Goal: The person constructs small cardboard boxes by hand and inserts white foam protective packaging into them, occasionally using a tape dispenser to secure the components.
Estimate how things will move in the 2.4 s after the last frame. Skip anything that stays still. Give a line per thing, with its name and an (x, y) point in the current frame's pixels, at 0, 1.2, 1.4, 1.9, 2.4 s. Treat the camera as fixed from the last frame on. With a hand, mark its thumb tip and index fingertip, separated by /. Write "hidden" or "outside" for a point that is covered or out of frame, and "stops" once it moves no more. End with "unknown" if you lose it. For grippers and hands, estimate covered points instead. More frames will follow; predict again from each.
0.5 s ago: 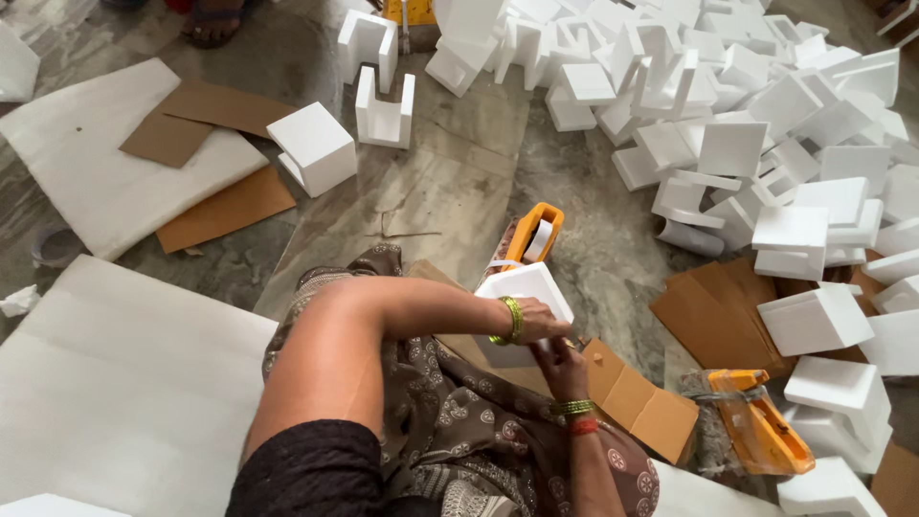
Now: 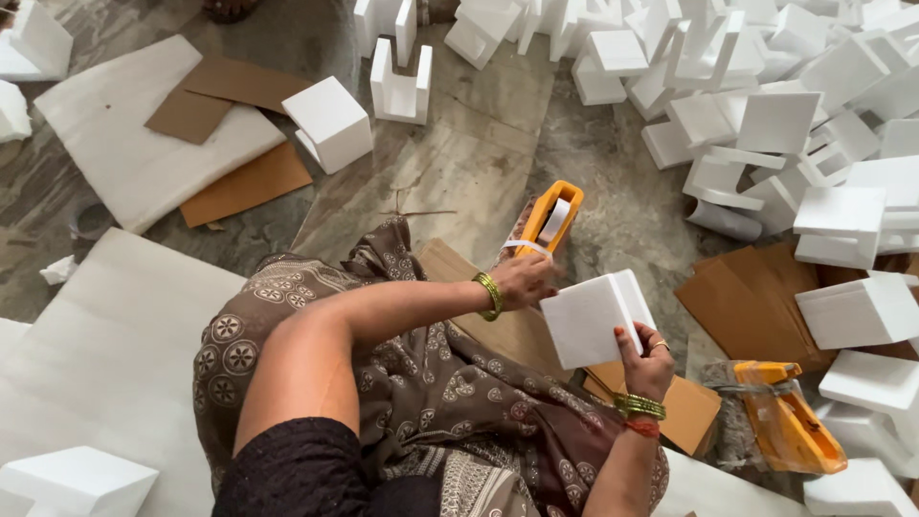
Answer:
white U-shaped foam piece: (596, 319) (592, 338) stops
left hand: (556, 294)/(562, 274) (461, 391)/(467, 392) (489, 305)/(490, 300) (471, 284)/(472, 276) (485, 335)/(483, 340)
right hand: (622, 331)/(630, 325) (553, 332)/(576, 322) stops

